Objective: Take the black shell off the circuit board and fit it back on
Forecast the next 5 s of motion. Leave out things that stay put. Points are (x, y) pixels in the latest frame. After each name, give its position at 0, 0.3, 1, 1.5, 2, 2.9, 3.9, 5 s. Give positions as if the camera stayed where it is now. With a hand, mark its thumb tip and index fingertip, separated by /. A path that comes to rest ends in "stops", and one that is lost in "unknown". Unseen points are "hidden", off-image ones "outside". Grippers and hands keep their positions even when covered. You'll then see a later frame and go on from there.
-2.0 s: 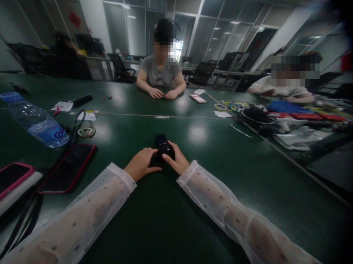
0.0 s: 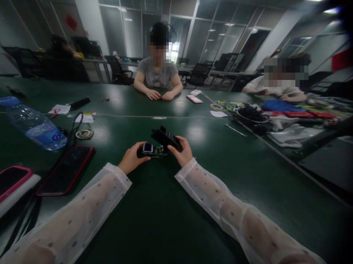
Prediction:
black plastic shell: (167, 139) (176, 137) (172, 138) (167, 138) (159, 146) (156, 150) stops
right hand: (169, 146)/(176, 138) (174, 143)/(184, 137) (172, 145)/(181, 138) (169, 145)/(175, 137) (162, 154)/(165, 141) (161, 159)/(162, 145) stops

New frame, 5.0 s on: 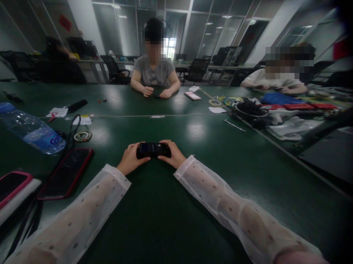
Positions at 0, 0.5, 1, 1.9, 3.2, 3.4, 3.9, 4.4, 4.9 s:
black plastic shell: (154, 149) (154, 148) (154, 148) (169, 139) (169, 138) (168, 134) (156, 144) (155, 146) (154, 148)
right hand: (160, 158)/(160, 144) (160, 157)/(160, 143) (160, 156)/(161, 143) (170, 146)/(177, 137) (171, 145)/(177, 137) (170, 142)/(177, 133) (161, 150)/(164, 138) (160, 153)/(161, 140) (159, 157)/(160, 143)

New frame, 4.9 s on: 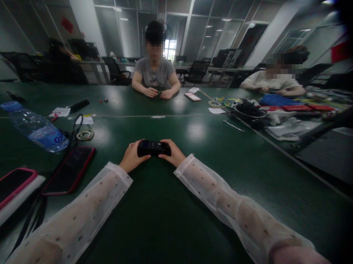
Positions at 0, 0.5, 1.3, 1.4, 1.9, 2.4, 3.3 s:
black plastic shell: (154, 147) (154, 146) (154, 147) (154, 147) (162, 138) (170, 135) (173, 154)
green circuit board with small screen: hidden hidden hidden hidden (151, 148) (153, 149) (147, 170)
left hand: (149, 155)/(144, 140) (149, 155)/(144, 141) (149, 156)/(143, 142) (149, 156)/(143, 142) (148, 154)/(144, 142) (149, 157)/(145, 146) (144, 182)/(139, 165)
right hand: (160, 156)/(161, 142) (160, 156)/(161, 142) (160, 155)/(162, 142) (161, 154)/(163, 142) (164, 147)/(170, 137) (170, 143)/(178, 135) (175, 164)/(183, 152)

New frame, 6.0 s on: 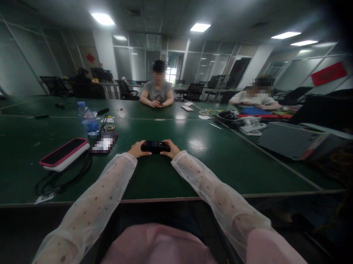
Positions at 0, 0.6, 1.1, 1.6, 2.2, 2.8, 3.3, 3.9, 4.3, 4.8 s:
black plastic shell: (156, 146) (156, 146) (156, 145) (155, 145) (156, 145) (162, 137) (168, 139) (167, 140) (167, 139) (163, 136)
right hand: (161, 154)/(162, 142) (161, 153)/(162, 142) (161, 152)/(162, 142) (161, 153)/(162, 142) (161, 153)/(162, 142) (165, 143)/(169, 137) (168, 144)/(174, 137) (168, 146)/(173, 137) (169, 145)/(173, 137) (166, 140)/(169, 134)

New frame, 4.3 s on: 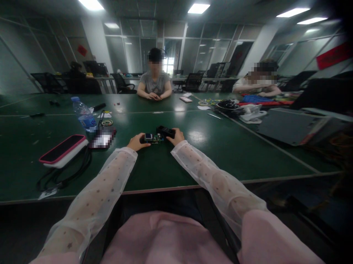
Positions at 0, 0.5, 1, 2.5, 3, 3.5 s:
black plastic shell: (166, 132) (161, 129) (156, 135) stops
right hand: (168, 138)/(172, 130) (164, 133)/(168, 126) (160, 142)/(160, 132) (160, 146)/(160, 136) (161, 144)/(160, 135) (162, 142)/(160, 134)

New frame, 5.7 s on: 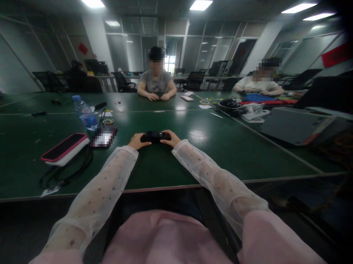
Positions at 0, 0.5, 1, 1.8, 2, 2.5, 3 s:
black plastic shell: (156, 136) (157, 135) (168, 126) (167, 131) (167, 126) (163, 125) (156, 132)
right hand: (161, 142)/(162, 132) (161, 142)/(162, 132) (169, 133)/(174, 126) (169, 136)/(170, 127) (168, 132)/(172, 123) (165, 132)/(169, 123) (159, 140)/(162, 129)

